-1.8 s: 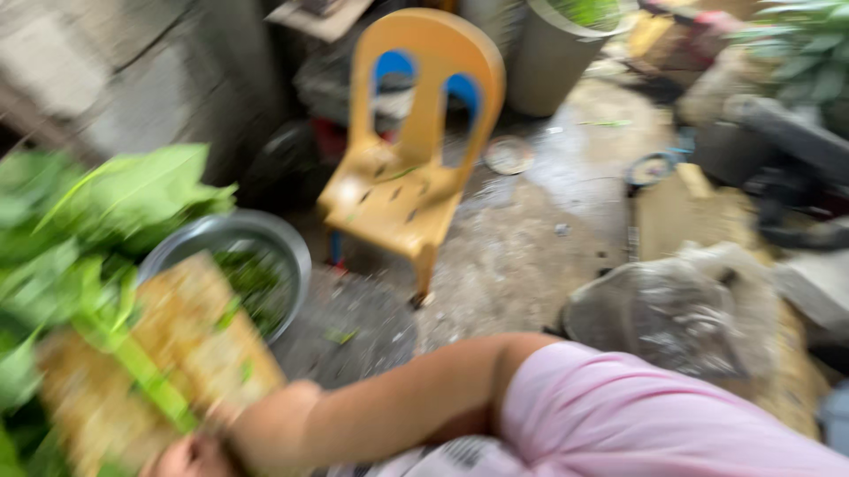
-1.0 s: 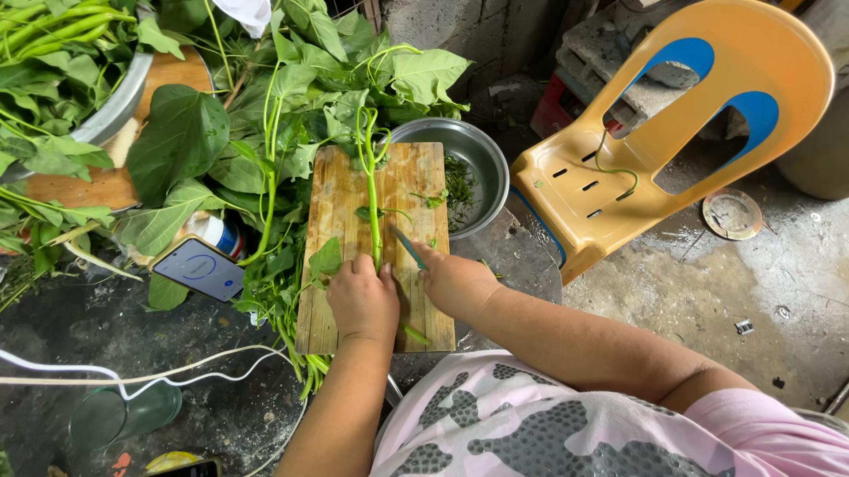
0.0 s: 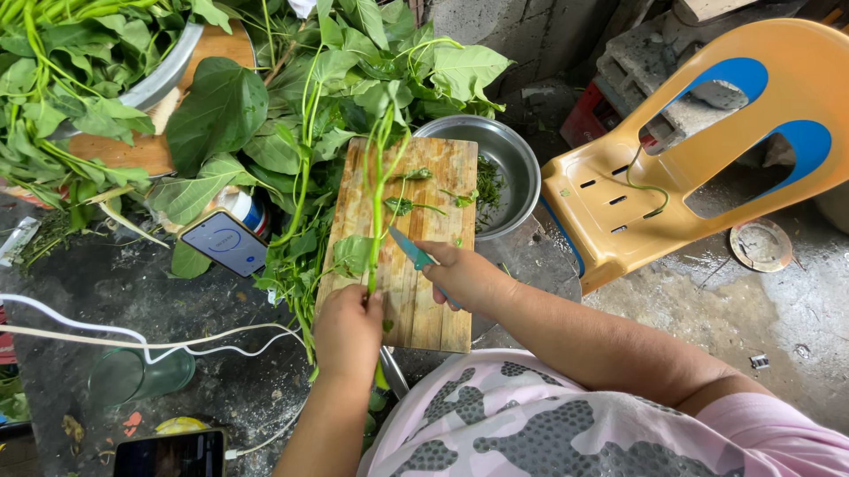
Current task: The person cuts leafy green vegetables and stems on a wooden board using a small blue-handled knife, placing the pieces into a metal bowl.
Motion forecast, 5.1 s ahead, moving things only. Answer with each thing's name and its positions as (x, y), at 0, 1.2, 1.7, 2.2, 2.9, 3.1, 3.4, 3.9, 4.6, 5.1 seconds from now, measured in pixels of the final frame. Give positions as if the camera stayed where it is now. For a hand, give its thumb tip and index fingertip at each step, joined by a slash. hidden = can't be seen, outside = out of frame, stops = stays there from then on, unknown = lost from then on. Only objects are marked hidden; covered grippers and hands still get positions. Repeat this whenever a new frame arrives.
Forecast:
small blue-handled knife: (417, 256) hidden hidden (427, 245) (426, 241) (430, 241) (448, 242) (420, 253) (414, 249) (433, 246)
long leafy green stem: (377, 225) hidden (384, 211) (377, 229) (367, 228) (344, 218) (390, 237) (389, 241) (397, 243) (367, 238)

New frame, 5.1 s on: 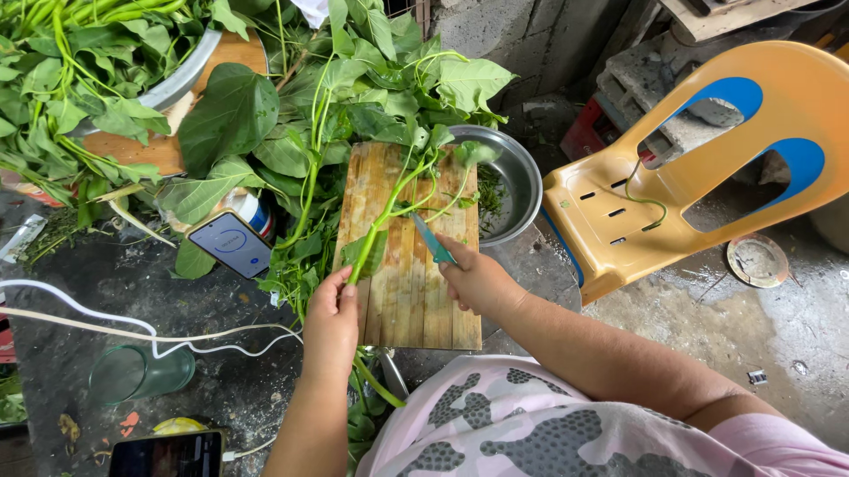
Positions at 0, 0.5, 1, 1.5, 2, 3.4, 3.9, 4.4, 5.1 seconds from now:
small blue-handled knife: (436, 246) (435, 258) (439, 253) (425, 248) (415, 234) (441, 260) (441, 253) (431, 253) (432, 261)
long leafy green stem: (373, 236) (390, 245) (392, 245) (390, 244) (393, 244) (385, 261) (391, 265) (398, 260) (338, 237)
left hand: (355, 289)/(353, 270) (373, 293)/(370, 278) (375, 293)/(373, 278) (376, 296)/(377, 278) (383, 296)/(379, 280) (361, 322)/(366, 301) (374, 319)/(372, 301) (379, 313)/(383, 291) (312, 309)/(305, 280)
right hand: (443, 268)/(438, 236) (441, 272)/(437, 245) (445, 268)/(440, 242) (435, 270)/(427, 235) (451, 281)/(428, 233) (451, 284)/(442, 247) (447, 273)/(440, 242) (437, 275)/(430, 242) (447, 284)/(437, 243)

